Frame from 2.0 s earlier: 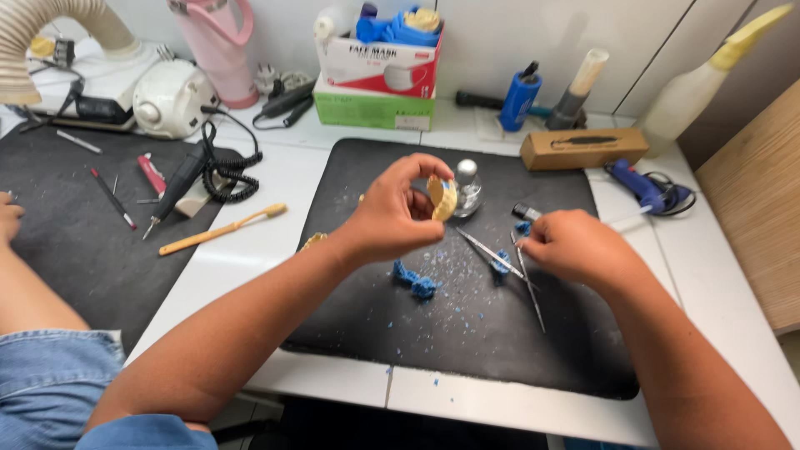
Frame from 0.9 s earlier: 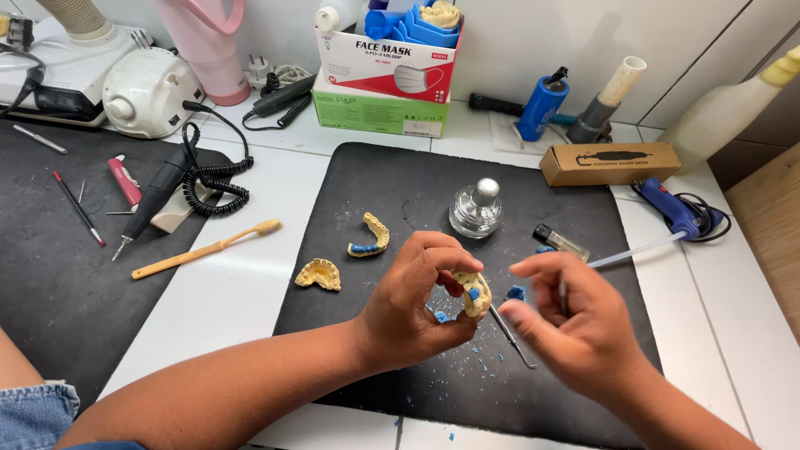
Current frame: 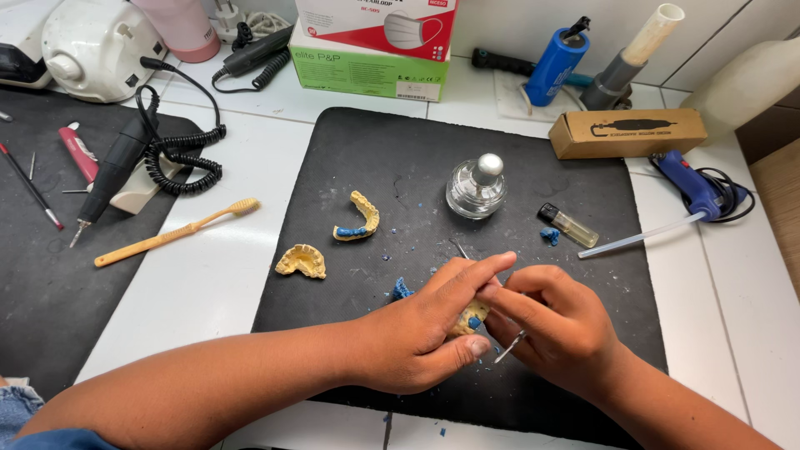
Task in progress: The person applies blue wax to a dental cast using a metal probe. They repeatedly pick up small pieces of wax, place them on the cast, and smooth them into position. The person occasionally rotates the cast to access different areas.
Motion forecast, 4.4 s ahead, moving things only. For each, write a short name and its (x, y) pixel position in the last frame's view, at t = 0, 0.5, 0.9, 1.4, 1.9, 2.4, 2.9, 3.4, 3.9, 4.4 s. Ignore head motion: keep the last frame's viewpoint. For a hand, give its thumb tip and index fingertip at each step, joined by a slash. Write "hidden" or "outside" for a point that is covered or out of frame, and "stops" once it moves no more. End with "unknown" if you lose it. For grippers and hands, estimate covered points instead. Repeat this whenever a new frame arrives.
yellow dental cast with a blue wax tooth: (470, 319) (453, 311) (460, 308) (457, 296) (465, 304) stops
metal wax carver with a flat blade: (516, 340) (563, 266) (627, 307) (588, 355) (609, 354) (585, 373) (580, 373) (580, 377) (584, 375) (601, 379)
left hand: (479, 346)/(510, 259) (481, 352)/(462, 293) (485, 353)/(486, 299) (486, 324)/(489, 287) (492, 339)/(489, 304) (490, 324)/(490, 295) stops
right hand: (487, 317)/(481, 286) (544, 286)/(568, 223) (589, 294)/(570, 277) (540, 318)/(545, 295) (525, 324)/(539, 305) (507, 333)/(517, 321) (503, 331)/(512, 322) (501, 335)/(512, 327) (505, 336)/(514, 326) (510, 337)/(522, 325)

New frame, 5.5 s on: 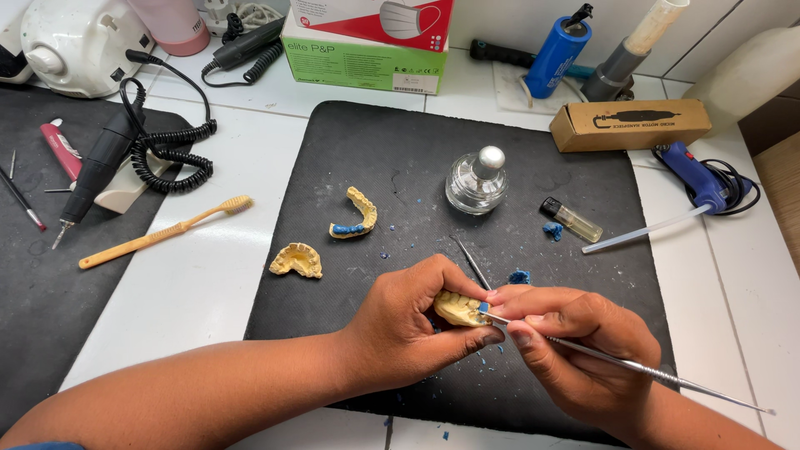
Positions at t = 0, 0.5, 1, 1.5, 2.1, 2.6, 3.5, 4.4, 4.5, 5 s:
metal wax carver with a flat blade: (624, 363) (623, 367) (626, 372) (633, 361) (629, 367) (627, 379) (634, 390) (632, 379) (631, 376) (630, 385)
right hand: (518, 330)/(530, 327) (514, 330)/(530, 328) (514, 334)/(533, 333) (523, 328)/(542, 325) (520, 330)/(541, 328) (519, 338)/(536, 337) (518, 337)/(542, 341) (519, 337)/(535, 339) (517, 342)/(537, 342) (515, 354)/(539, 352)

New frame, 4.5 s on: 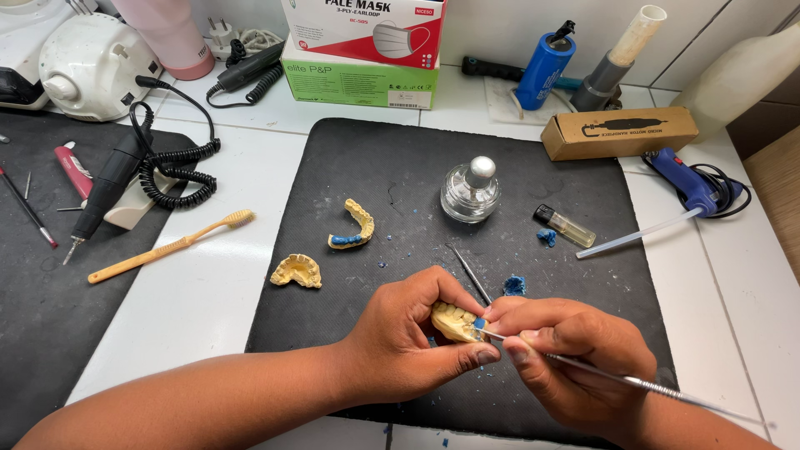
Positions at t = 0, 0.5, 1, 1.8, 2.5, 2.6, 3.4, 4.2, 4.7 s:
yellow dental cast with a blue wax tooth: (458, 323) (457, 327) (459, 325) (460, 324) (459, 326) (460, 324) (463, 294) stops
metal wax carver with a flat blade: (619, 379) (618, 388) (621, 384) (618, 391) (616, 397) (617, 390) (644, 338) (557, 380) (587, 348)
left hand: (488, 357)/(475, 316) (488, 356)/(473, 318) (488, 358)/(473, 318) (486, 358)/(475, 317) (488, 360)/(478, 320) (488, 360)/(478, 319) (473, 328)/(444, 303) (462, 311)/(458, 278) (466, 312)/(460, 274)
right hand: (509, 348)/(528, 347) (507, 360)/(530, 357) (512, 342)/(534, 339) (512, 349)/(533, 341) (504, 350)/(530, 348) (508, 345)/(524, 339) (552, 301)/(546, 316) (499, 319)/(504, 307) (534, 318)/(529, 299)

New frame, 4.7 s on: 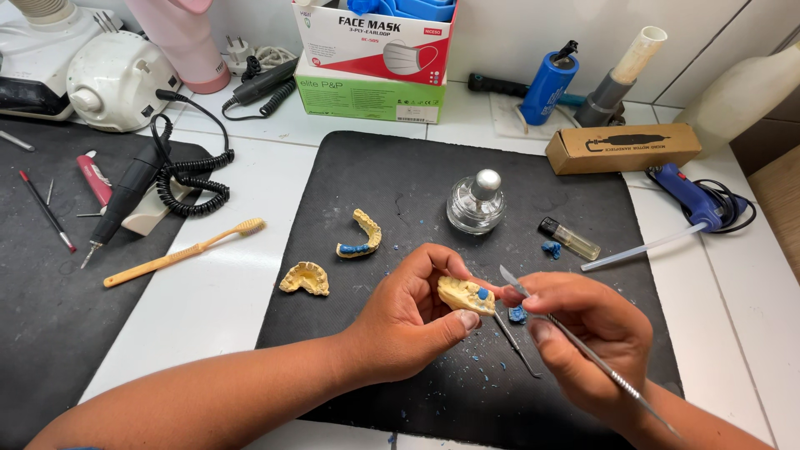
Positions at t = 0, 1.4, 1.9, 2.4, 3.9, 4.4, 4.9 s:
yellow dental cast with a blue wax tooth: (466, 296) (468, 305) (467, 305) (468, 312) (470, 298) (464, 287) (456, 270)
metal wax carver with a flat blade: (591, 355) (602, 361) (604, 363) (609, 368) (630, 349) (596, 354) (598, 356)
left hand: (471, 318)/(466, 281) (478, 326)/(472, 295) (478, 328)/(472, 297) (479, 333)/(471, 299) (478, 323)/(466, 289) (452, 282)/(468, 272) (443, 263)/(459, 253)
right hand: (539, 325)/(533, 306) (523, 328)/(531, 319) (523, 329)/(527, 320) (526, 332)/(530, 323) (538, 327)/(551, 311) (523, 319)/(541, 308) (522, 322)/(538, 315)

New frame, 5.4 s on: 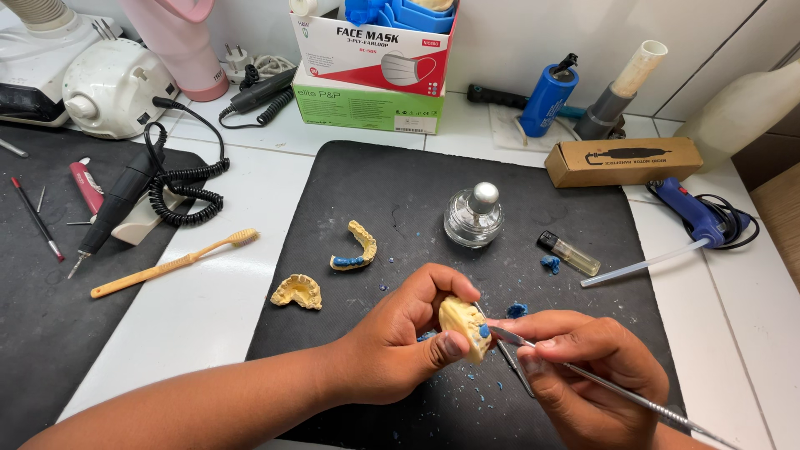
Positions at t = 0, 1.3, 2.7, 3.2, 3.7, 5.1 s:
metal wax carver with a flat blade: (616, 389) (618, 405) (609, 409) (625, 400) (619, 404) (620, 368)
left hand: (461, 344)/(475, 300) (466, 346)/(469, 302) (464, 352)/(472, 310) (467, 359)/(472, 310) (468, 362)/(471, 314) (448, 326)/(469, 297)
right hand: (533, 362)/(548, 347) (521, 364)/(539, 361) (512, 367)/(529, 368) (528, 364)/(540, 351) (523, 369)/(535, 361) (539, 341)/(548, 326)

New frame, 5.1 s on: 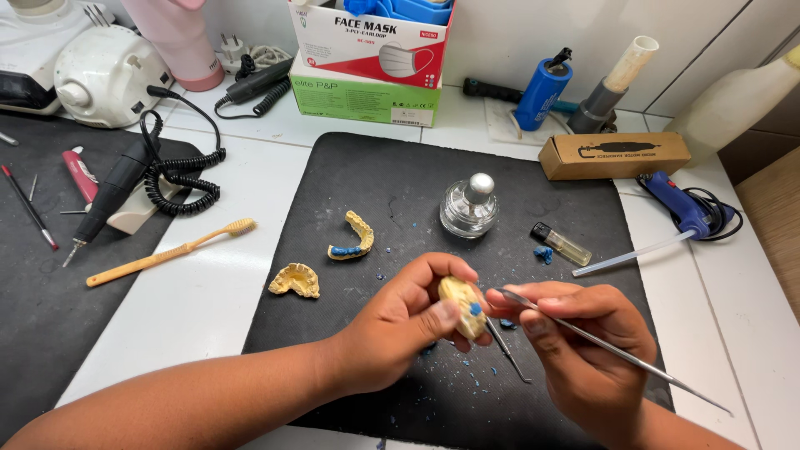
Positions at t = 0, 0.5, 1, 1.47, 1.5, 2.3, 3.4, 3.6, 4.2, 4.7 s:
yellow dental cast with a blue wax tooth: (462, 307) (449, 313) (456, 315) (477, 308) (477, 308) (477, 304) (476, 319) stops
metal wax carver with a flat blade: (615, 350) (631, 356) (543, 371) (589, 377) (594, 379) (585, 381) (563, 391) stops
left hand: (449, 311)/(469, 284) (431, 319)/(467, 283) (463, 335)/(492, 301) (444, 284)/(498, 286) (442, 281)/(497, 286) (440, 283)/(501, 283) (449, 301)/(504, 291) (448, 305)/(504, 292) (451, 326)/(506, 291) (452, 327)/(507, 289)
right hand: (536, 326)/(546, 311) (556, 314)/(549, 294) (486, 326)/(503, 315) (546, 322)/(528, 306) (558, 324)/(531, 306) (514, 336)/(527, 317) (499, 347)/(516, 342) (500, 347)/(519, 346) (502, 352)/(518, 349) (500, 352)/(515, 352)

